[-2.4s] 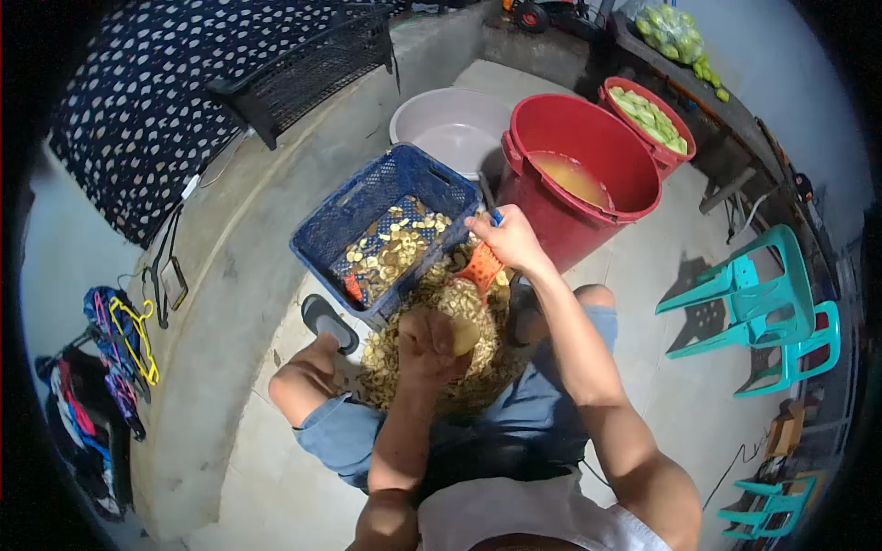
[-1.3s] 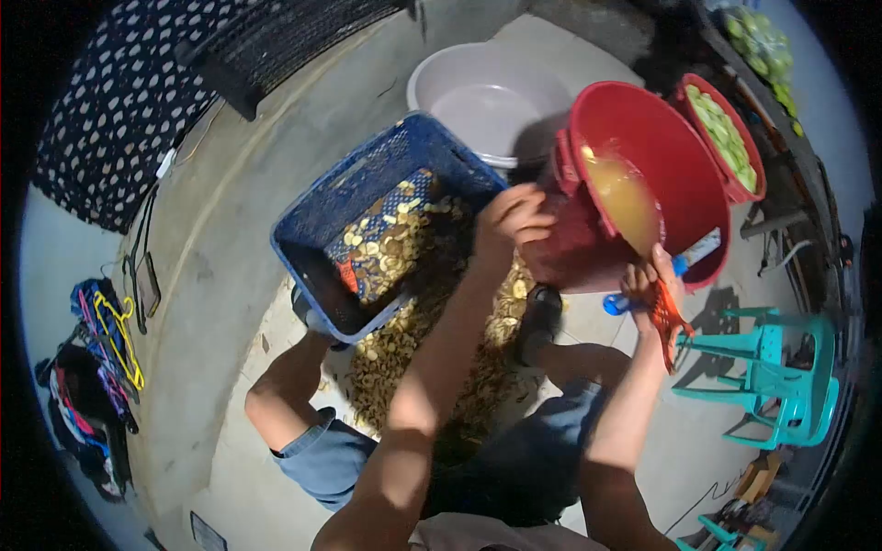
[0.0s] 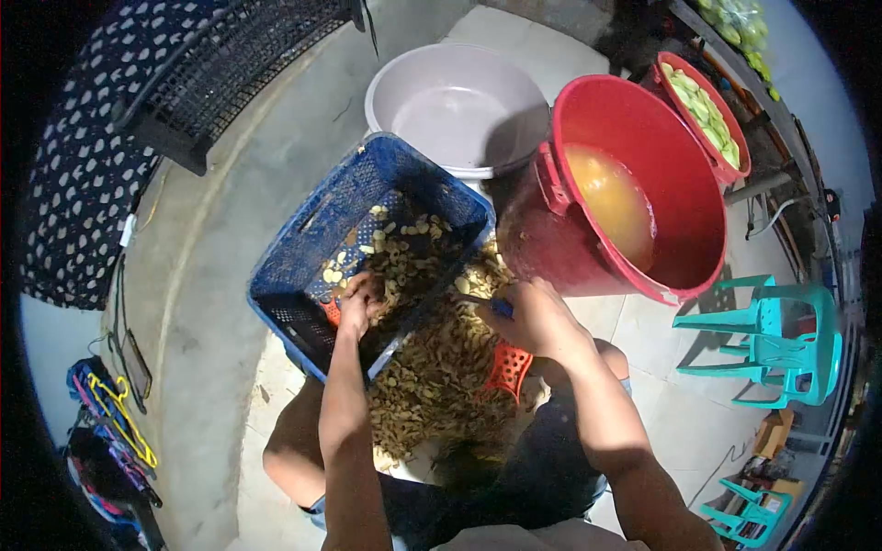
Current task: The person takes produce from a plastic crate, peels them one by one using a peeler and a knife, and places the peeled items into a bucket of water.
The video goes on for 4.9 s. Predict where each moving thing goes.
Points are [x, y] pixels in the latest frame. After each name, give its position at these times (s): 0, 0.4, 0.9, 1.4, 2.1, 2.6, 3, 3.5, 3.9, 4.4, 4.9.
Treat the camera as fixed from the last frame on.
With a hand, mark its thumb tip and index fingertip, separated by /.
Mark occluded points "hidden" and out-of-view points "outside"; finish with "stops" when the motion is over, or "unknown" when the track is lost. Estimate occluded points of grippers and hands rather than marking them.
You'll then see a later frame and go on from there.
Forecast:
orange peeler: [509, 369] [526, 370] [470, 417] [468, 420] [478, 403] [479, 390] [467, 415] [474, 406] [470, 392] [479, 390] [478, 414]
blue-handled knife: [491, 304] [567, 310] [486, 371] [484, 372] [512, 353] [512, 344] [464, 377] [477, 365] [480, 353] [489, 352] [483, 368]
small round potato: [369, 293] [433, 367] [450, 462] [437, 473] [433, 469] [432, 471] [438, 454] [443, 464] [439, 462] [441, 461] [438, 468]
left hand: [371, 292]/[373, 277] [440, 373]/[432, 333] [452, 477]/[440, 446] [442, 491]/[432, 450] [441, 490]/[431, 449] [441, 492]/[431, 450] [450, 467]/[431, 438] [449, 480]/[438, 445] [448, 480]/[435, 442] [448, 480]/[440, 446] [447, 489]/[433, 447]
right hand: [484, 311]/[502, 311] [527, 314]/[537, 333] [460, 379]/[482, 377] [466, 370]/[484, 369] [478, 357]/[498, 369] [473, 348]/[491, 356] [444, 383]/[468, 379] [460, 372]/[480, 372] [462, 364]/[482, 369] [470, 362]/[487, 366] [464, 370]/[487, 379]

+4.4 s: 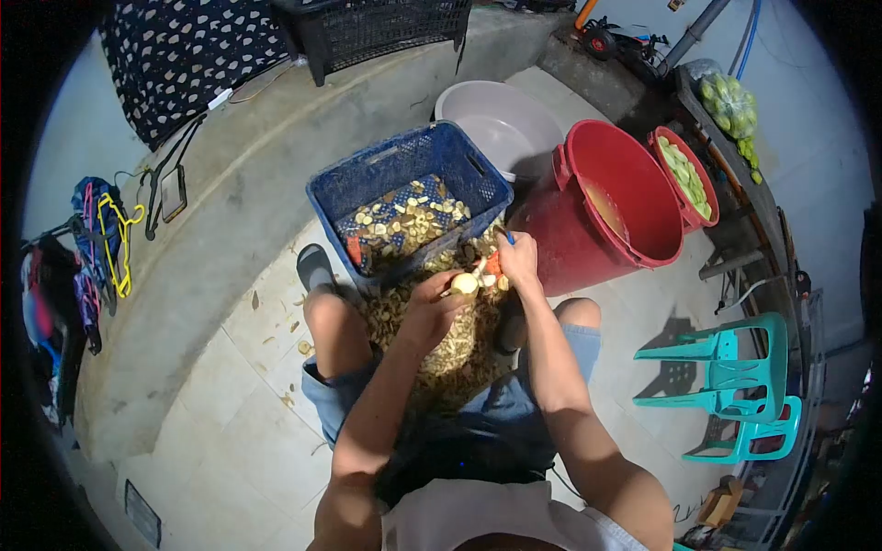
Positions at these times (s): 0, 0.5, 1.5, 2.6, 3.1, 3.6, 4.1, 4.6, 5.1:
orange peeler: [492, 267] [490, 278] [486, 273] [491, 269] [490, 275] [487, 276] [489, 273] [491, 268] [487, 285]

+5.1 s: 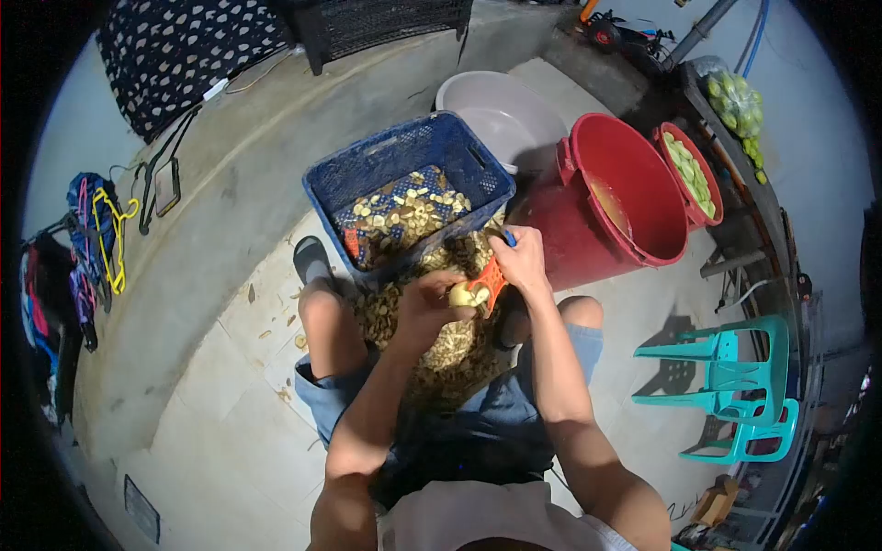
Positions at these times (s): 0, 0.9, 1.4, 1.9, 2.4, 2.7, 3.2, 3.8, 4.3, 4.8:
orange peeler: [488, 282] [490, 285] [491, 272] [491, 273] [486, 276] [490, 266] [486, 259] [501, 265] [506, 263] [626, 291]
blue-handled knife: [504, 236] [501, 237] [508, 229] [517, 227] [511, 236] [517, 229] [521, 231] [528, 226] [537, 225] [608, 257]
small round potato: [462, 296] [468, 301] [467, 297] [461, 289] [454, 286] [453, 286] [449, 283] [451, 279] [445, 271] [594, 221]
left hand: [472, 316]/[463, 283] [477, 320]/[470, 289] [470, 315]/[462, 286] [463, 306]/[459, 278] [463, 299]/[456, 272] [461, 298]/[453, 272] [453, 291]/[452, 273] [454, 293]/[450, 264] [444, 283]/[445, 256] [560, 238]/[568, 236]
right hand: [495, 234]/[505, 245] [489, 241]/[503, 250] [494, 234]/[506, 243] [497, 227]/[508, 242] [490, 231]/[499, 245] [500, 227]/[509, 240] [502, 224]/[510, 229] [503, 221]/[509, 241] [512, 219]/[523, 244] [626, 241]/[609, 271]

